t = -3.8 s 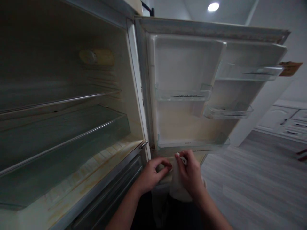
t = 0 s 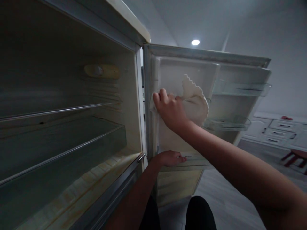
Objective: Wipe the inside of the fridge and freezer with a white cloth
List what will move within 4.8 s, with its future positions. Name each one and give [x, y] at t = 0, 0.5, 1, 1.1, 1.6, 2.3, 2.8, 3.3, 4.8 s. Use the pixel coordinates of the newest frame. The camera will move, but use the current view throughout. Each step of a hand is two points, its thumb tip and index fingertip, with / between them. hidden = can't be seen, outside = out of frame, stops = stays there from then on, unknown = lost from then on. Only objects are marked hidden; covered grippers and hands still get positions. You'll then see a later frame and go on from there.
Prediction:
white cloth: [187, 104] [190, 108] [174, 54] [165, 71] [171, 85] [179, 91] [168, 89] [187, 97] [152, 104]
fridge door with clear shelves: [205, 110] [201, 111] [200, 113] [201, 114] [203, 118] [204, 115] [204, 116] [205, 115] [200, 112]
left hand: [188, 160]/[182, 162] [188, 159]/[182, 162] [188, 161]/[181, 164] [188, 162]/[181, 164] [183, 166]/[179, 164] [185, 165]/[181, 164] [186, 165]/[181, 162] stops
right hand: [160, 104]/[158, 98] [191, 112]/[191, 107] [172, 77]/[168, 59] [165, 93]/[159, 63] [179, 96]/[169, 81] [185, 87]/[187, 85] [165, 85]/[166, 89] [191, 92]/[194, 95] [164, 106]/[156, 96]

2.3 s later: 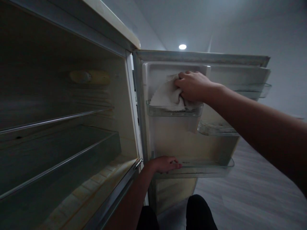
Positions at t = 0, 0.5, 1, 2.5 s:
white cloth: [172, 95] [161, 93] [179, 100] [147, 108]
right hand: [177, 90]/[178, 88] [158, 89]/[158, 93] [183, 95]/[186, 97] [159, 110]/[150, 101]

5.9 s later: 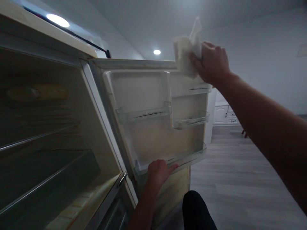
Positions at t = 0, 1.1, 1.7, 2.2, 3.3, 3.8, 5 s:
white cloth: [188, 52] [180, 78] [174, 83] [180, 89] [189, 82] [180, 92] [186, 115]
fridge door with clear shelves: [163, 116] [159, 122] [159, 122] [161, 121] [162, 121] [164, 122] [166, 118]
left hand: [177, 163]/[164, 171] [174, 181]/[160, 182] [174, 180]/[160, 183] [173, 183]/[160, 185] [174, 182]/[161, 182] [174, 184]/[161, 183] [176, 177]/[164, 177]
right hand: [189, 60]/[192, 62] [182, 79]/[187, 83] [180, 94]/[173, 81] [180, 101]/[173, 80] [180, 122]/[172, 97] [186, 98]/[181, 84] [188, 114]/[187, 112]

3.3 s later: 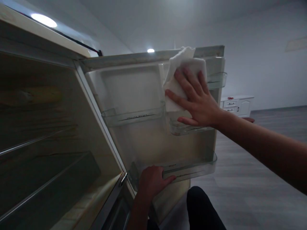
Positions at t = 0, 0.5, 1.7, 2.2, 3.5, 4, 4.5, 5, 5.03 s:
white cloth: [183, 78] [175, 89] [182, 112] [178, 112] [187, 108] [181, 113] [186, 109] [179, 114] [179, 114]
fridge door with clear shelves: [159, 119] [162, 120] [163, 116] stops
right hand: [176, 118]/[167, 94] [181, 94]/[176, 81] [184, 110]/[184, 109] [179, 111]/[180, 108] [195, 106]/[194, 103] [183, 115]/[176, 109] [187, 112]/[182, 107] [181, 114]/[174, 112] [182, 114]/[174, 111]

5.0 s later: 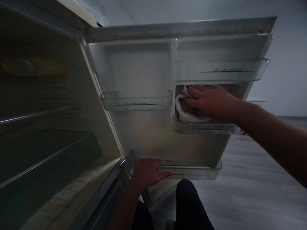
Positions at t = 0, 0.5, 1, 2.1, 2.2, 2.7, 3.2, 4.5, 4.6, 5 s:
white cloth: [189, 107] [189, 103] [196, 102] [191, 116] [195, 112] [212, 98] [171, 130] [145, 135] [138, 134] [145, 128]
fridge door with clear shelves: [171, 106] [175, 104] [175, 106] [171, 106] [173, 106] [178, 105] [177, 105] [176, 103] [176, 102] [177, 104]
left hand: [171, 173]/[157, 171] [176, 167]/[162, 165] [174, 172]/[159, 170] [173, 173]/[159, 169] [173, 173]/[158, 170] [174, 174]/[159, 170] [174, 172]/[160, 168] [177, 163]/[163, 160] [178, 166]/[163, 162] [177, 169]/[162, 165]
right hand: [193, 107]/[184, 103] [191, 108]/[181, 102] [199, 107]/[187, 103] [195, 126]/[191, 122] [203, 124]/[204, 127] [220, 102]/[212, 111] [179, 134]/[176, 123] [150, 137]/[139, 131] [141, 136]/[131, 125] [147, 130]/[141, 114]

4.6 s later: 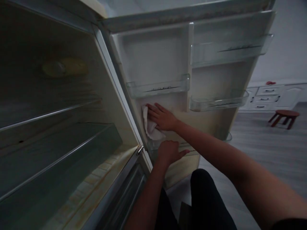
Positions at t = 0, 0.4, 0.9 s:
white cloth: [152, 123] [158, 117] [153, 134]
left hand: [190, 152]/[175, 149] [190, 154]/[175, 152] [189, 160]/[173, 156]
right hand: [154, 125]/[145, 115] [160, 119]/[153, 104] [160, 133]/[149, 133]

